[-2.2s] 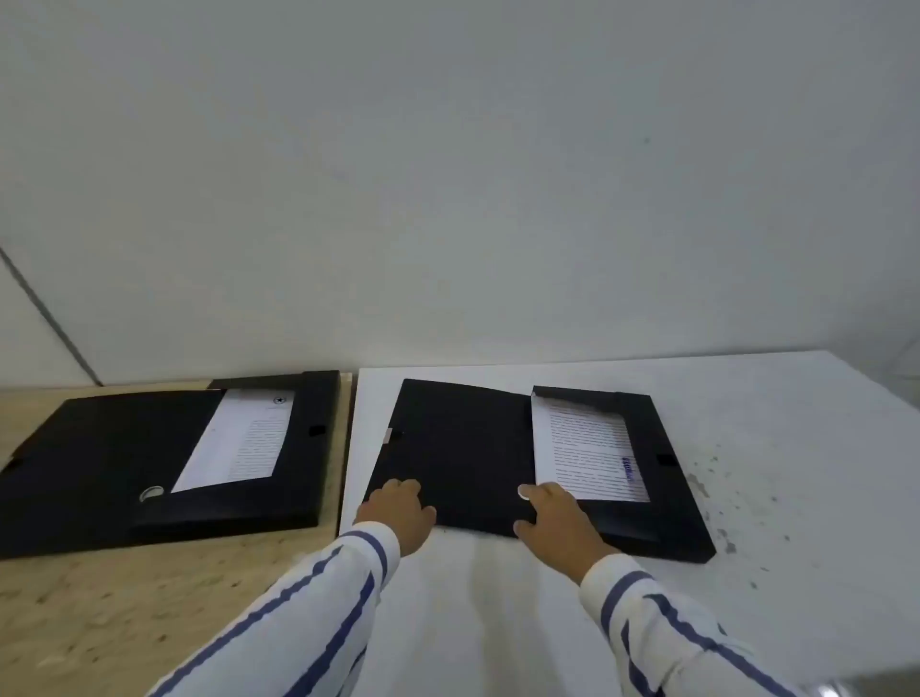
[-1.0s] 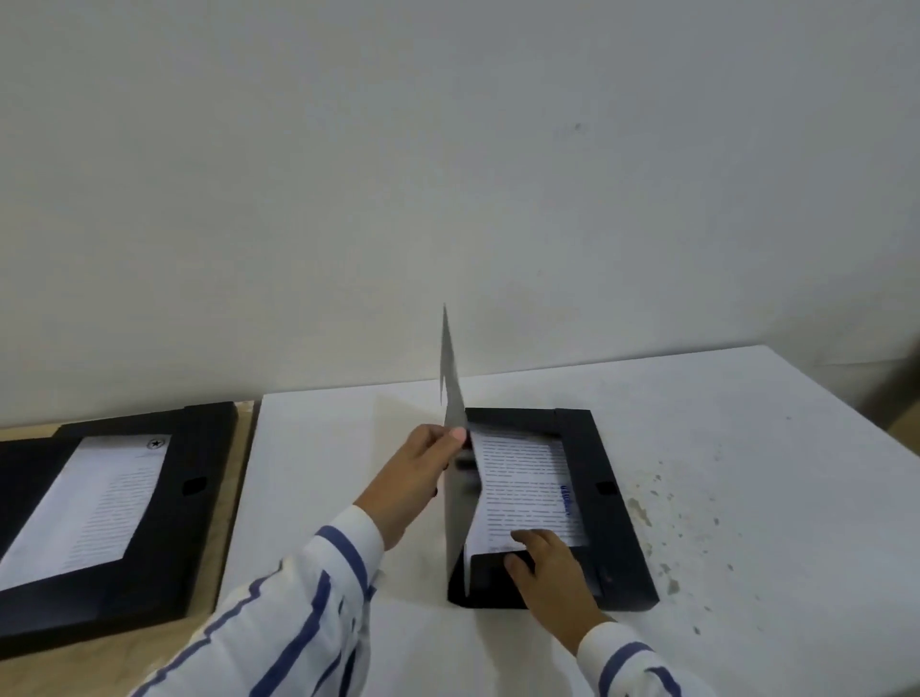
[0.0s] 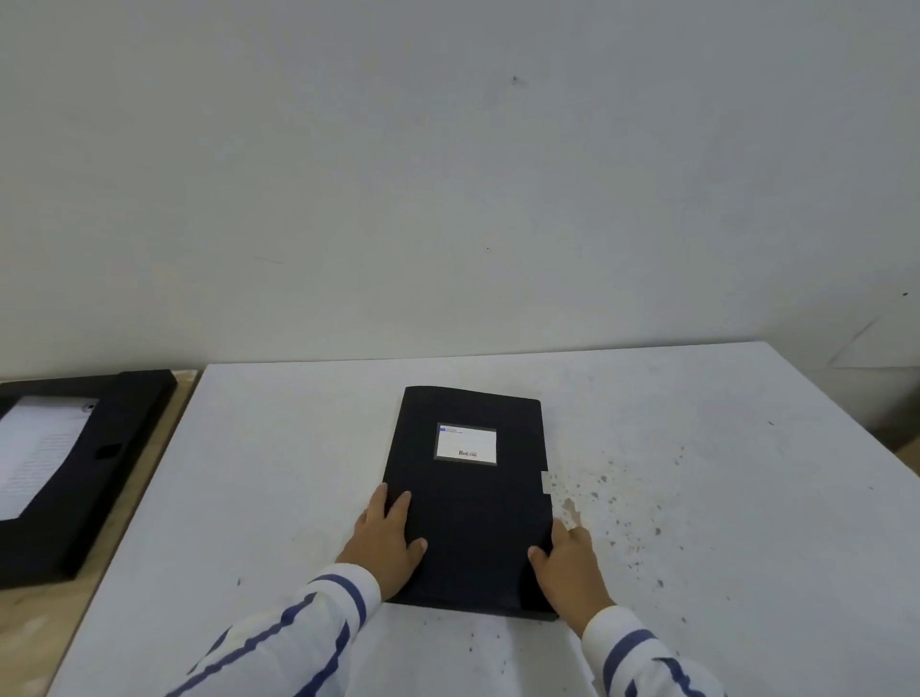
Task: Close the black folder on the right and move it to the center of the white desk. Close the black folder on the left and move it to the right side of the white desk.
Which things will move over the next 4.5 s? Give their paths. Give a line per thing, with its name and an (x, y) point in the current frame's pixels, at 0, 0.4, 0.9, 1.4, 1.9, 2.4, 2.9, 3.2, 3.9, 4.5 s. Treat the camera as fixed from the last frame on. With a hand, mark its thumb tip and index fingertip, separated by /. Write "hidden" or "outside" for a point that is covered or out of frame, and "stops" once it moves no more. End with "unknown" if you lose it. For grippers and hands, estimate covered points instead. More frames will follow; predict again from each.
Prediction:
black box folder with white label: (469, 500) (457, 485) (436, 432) (436, 430) (443, 422) stops
black box folder with white label: (65, 471) (65, 471) (65, 471) (65, 471) (65, 471) (65, 471) (65, 471) (48, 481) (72, 462) (119, 469)
left hand: (427, 534)/(403, 486) (416, 518)/(375, 481) (398, 454)/(360, 428) (395, 451)/(362, 427) (305, 509)/(276, 485) (103, 538)/(71, 521) outside outside outside outside
right hand: (532, 539)/(544, 523) (524, 519)/(525, 493) (493, 453)/(493, 434) (486, 448)/(502, 423) (350, 508)/(351, 472) (158, 537)/(162, 494) outside outside outside (26, 461)/(42, 460)

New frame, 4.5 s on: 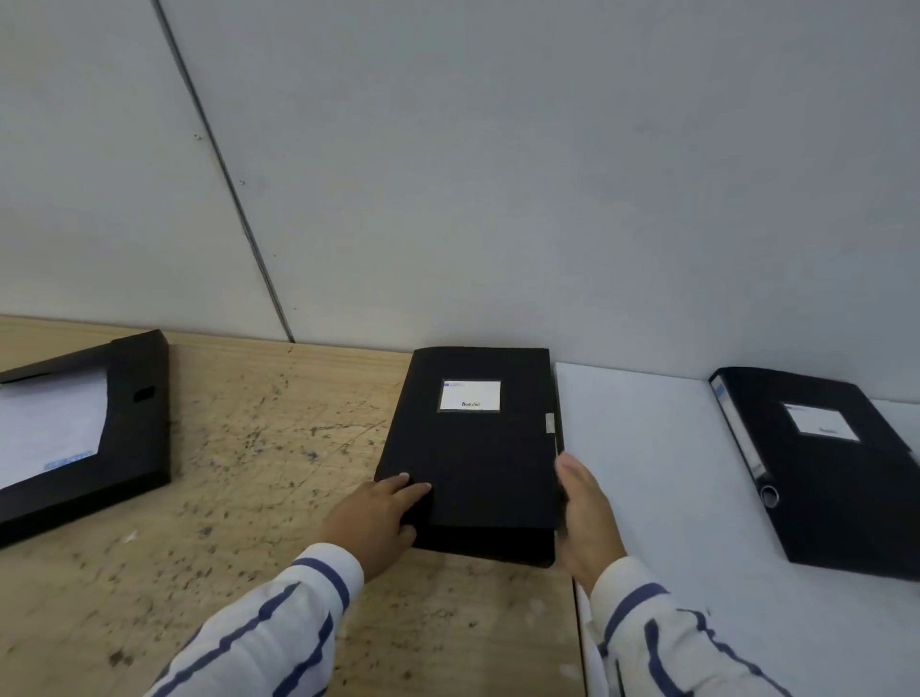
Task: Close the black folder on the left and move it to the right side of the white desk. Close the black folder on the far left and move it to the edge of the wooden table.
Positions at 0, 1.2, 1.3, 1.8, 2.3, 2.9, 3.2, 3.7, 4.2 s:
black box folder with white label: (471, 448) (569, 448) (593, 451) (621, 453) (613, 449) (635, 433) stops
black box folder with white label: (75, 431) (75, 431) (75, 431) (75, 431) (75, 431) (75, 431) (75, 431) (75, 431) (28, 463)
left hand: (415, 518)/(429, 471) (552, 491)/(526, 467) (582, 495)/(555, 471) (637, 492)/(602, 472) (635, 491)/(596, 472) (553, 486)/(511, 454) (404, 483)/(369, 456) (86, 515)/(64, 496) outside
right hand: (555, 456)/(538, 452) (684, 528)/(669, 498) (718, 533)/(699, 501) (756, 531)/(750, 492) (750, 524)/(755, 488) (625, 498)/(617, 456) (441, 503)/(434, 460) (139, 515)/(142, 473) (71, 501)/(68, 465)

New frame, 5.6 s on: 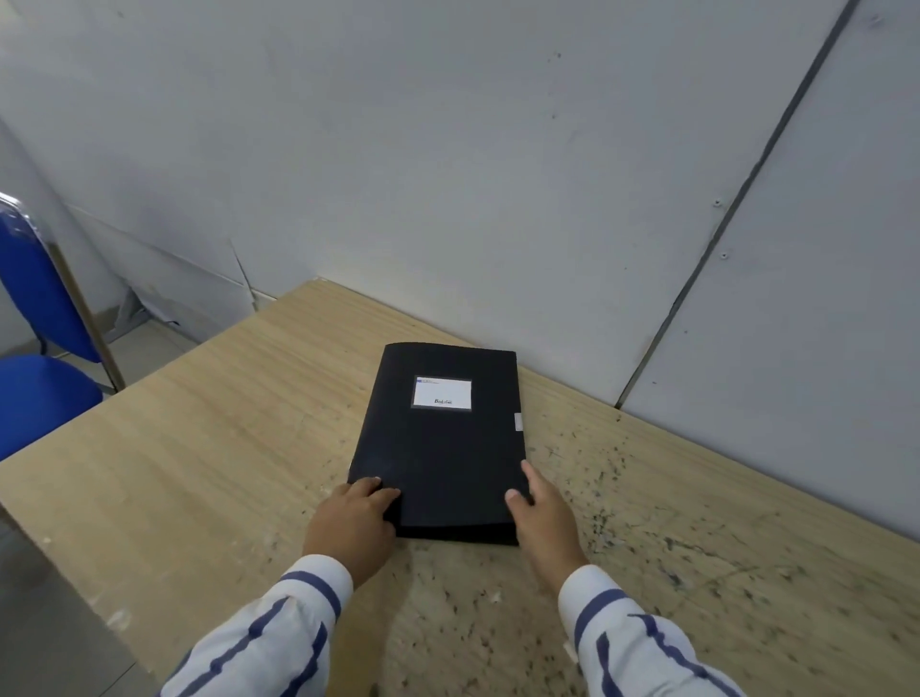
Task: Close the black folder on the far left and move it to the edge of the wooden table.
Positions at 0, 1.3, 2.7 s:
black box folder with white label: (441, 441) (658, 535) (831, 613)
left hand: (386, 509)/(396, 480) (633, 591)/(606, 558) (867, 691)/(813, 641)
right hand: (508, 487)/(518, 458) outside/(802, 643) outside

